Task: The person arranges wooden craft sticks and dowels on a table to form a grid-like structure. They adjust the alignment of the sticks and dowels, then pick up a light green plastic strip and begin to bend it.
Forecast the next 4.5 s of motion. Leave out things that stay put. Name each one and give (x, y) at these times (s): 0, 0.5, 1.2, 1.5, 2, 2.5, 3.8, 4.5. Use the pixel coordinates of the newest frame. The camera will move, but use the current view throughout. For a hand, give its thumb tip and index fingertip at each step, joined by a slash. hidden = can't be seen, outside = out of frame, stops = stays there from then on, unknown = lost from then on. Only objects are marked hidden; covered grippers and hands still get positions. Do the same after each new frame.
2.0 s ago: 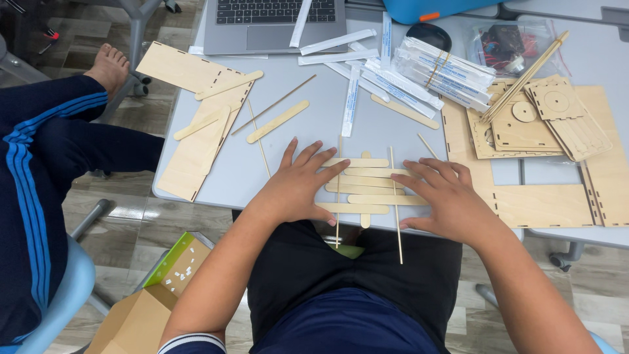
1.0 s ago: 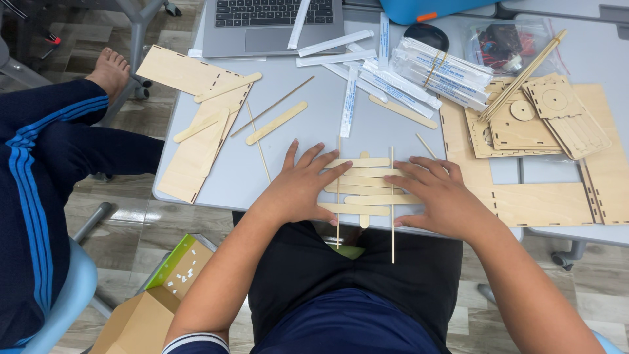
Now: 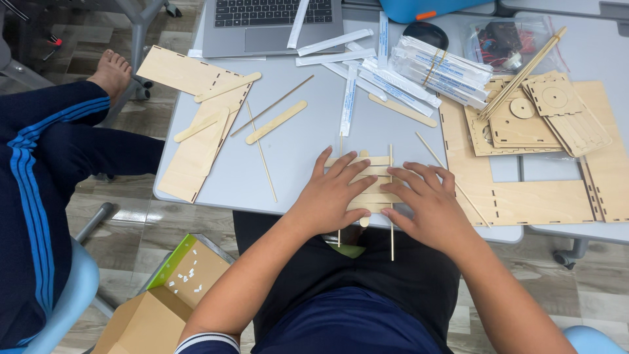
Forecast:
wooden craft stick: (375, 171) (376, 171) (379, 170) (387, 171) (389, 172) (388, 172) (382, 170) (382, 170)
left hand: (367, 216)/(375, 178) (366, 210)/(370, 175) (368, 210)/(376, 177) (368, 207)/(372, 190) (361, 212)/(362, 192) (362, 213)/(363, 194) (316, 186)/(313, 181) (314, 187)/(310, 185)
right hand: (386, 213)/(384, 189) (385, 215)/(384, 202) (391, 205)/(391, 182) (405, 205)/(406, 181) (407, 209)/(407, 185) (406, 215)/(405, 191) (402, 272)/(405, 272) (349, 239)/(348, 258)

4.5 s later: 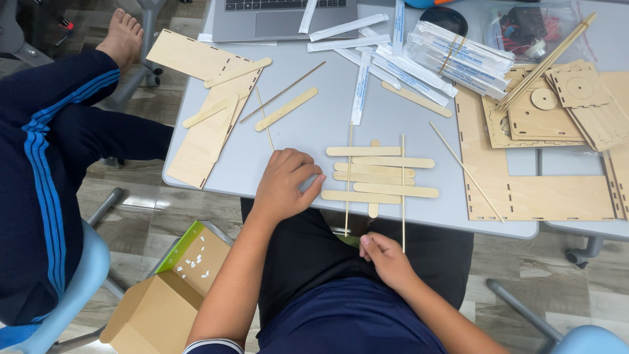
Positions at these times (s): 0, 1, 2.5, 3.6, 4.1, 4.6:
right hand: (356, 230)/(354, 249) (332, 221)/(343, 230) stops

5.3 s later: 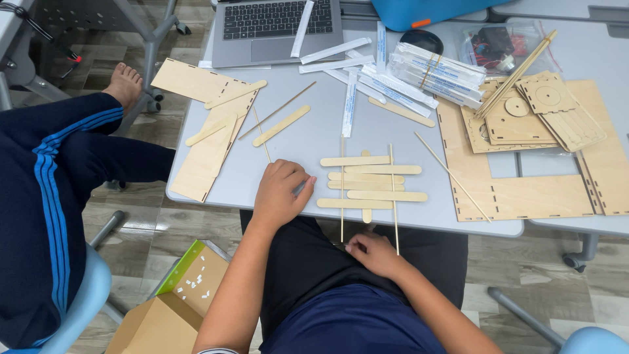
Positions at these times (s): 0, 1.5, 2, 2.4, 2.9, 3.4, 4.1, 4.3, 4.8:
wooden craft stick: (367, 187) (367, 188) (367, 187) (368, 200) (368, 209) (371, 246) (400, 239) (467, 198) (393, 185)
left hand: (313, 180)/(309, 180) (361, 212)/(366, 198) (362, 212)/(366, 198) (363, 210)/(367, 196) (364, 210)/(367, 196) (365, 211)/(369, 198) (357, 212)/(357, 196) (354, 213)/(352, 198) (362, 215)/(356, 201)
right hand: (335, 243)/(340, 243) (364, 214)/(348, 237) (366, 211)/(350, 238) (367, 218)/(351, 244) (366, 229)/(355, 250) (374, 281)/(366, 304) (402, 274)/(390, 294) (449, 239)/(437, 246) (419, 208)/(414, 196)

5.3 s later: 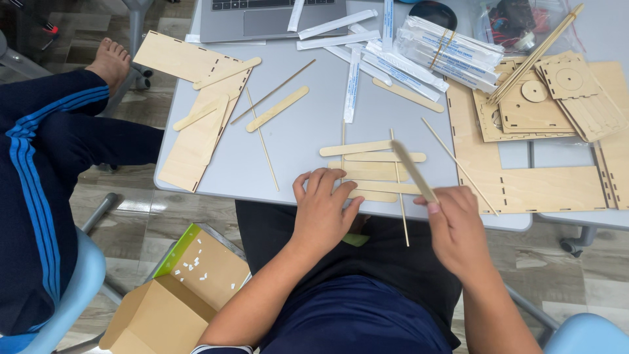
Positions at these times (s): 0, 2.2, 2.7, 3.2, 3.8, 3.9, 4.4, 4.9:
wooden craft stick: (415, 174) hidden (427, 99) (435, 77) stops
thin wooden dowel: (460, 166) (460, 166) (460, 166) (463, 160) (487, 224) (451, 239) (544, 218) (489, 160)
left hand: (360, 200)/(353, 186) (252, 176)/(249, 173) (285, 164)/(282, 161) (281, 158)/(277, 158) (312, 178)/(309, 171) (336, 194)/(335, 185) (298, 157)/(297, 149) (299, 155)/(295, 151)

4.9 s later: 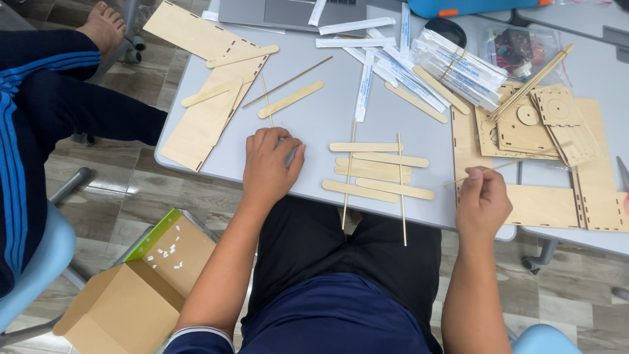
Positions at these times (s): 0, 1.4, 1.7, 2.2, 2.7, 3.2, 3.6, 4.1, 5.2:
wooden craft stick: (366, 148) (366, 148) (372, 138) (313, 94) (302, 93) stops
wooden craft stick: (391, 159) (426, 137) (439, 130) stops
wooden craft stick: (395, 189) (395, 189) (391, 187) (411, 183) (415, 183) (419, 139) (416, 132) stops
wooden craft stick: (360, 192) (315, 119) (293, 128) stops
thin wooden dowel: (402, 189) (402, 189) (406, 188) (434, 177) (461, 167) stops
thin wooden dowel: (482, 173) (422, 124) (422, 124) (422, 124) hidden hidden hidden hidden hidden
left hand: (302, 148)/(299, 144) (301, 134)/(291, 121) (339, 146)/(337, 130) (292, 114)/(286, 102) (330, 167)/(326, 151) (364, 167)/(365, 141) (353, 128)/(353, 126) (351, 129)/(349, 129) (351, 127)/(348, 129)
right hand: (477, 170)/(471, 173) (434, 168)/(442, 157) (394, 169)/(402, 171) (422, 156)/(427, 163) (420, 193)/(420, 179) (421, 147)/(425, 137) (419, 142)/(426, 130) stops

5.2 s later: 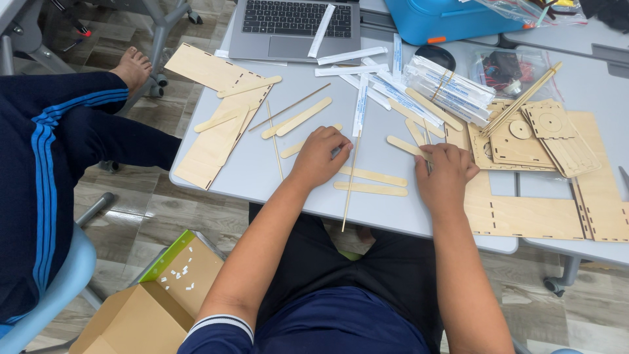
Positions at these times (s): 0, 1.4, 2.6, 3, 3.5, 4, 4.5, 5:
wooden craft stick: (412, 149) (439, 147) (452, 144) (450, 139) (481, 149) (469, 143) (455, 149) (431, 146)
right hand: (416, 158)/(421, 148) (437, 148)/(442, 155) (443, 166)/(461, 127) (442, 148)/(444, 143) (480, 152)/(453, 157) (459, 151)/(487, 129) (453, 145)/(459, 142) (422, 155)/(426, 158)

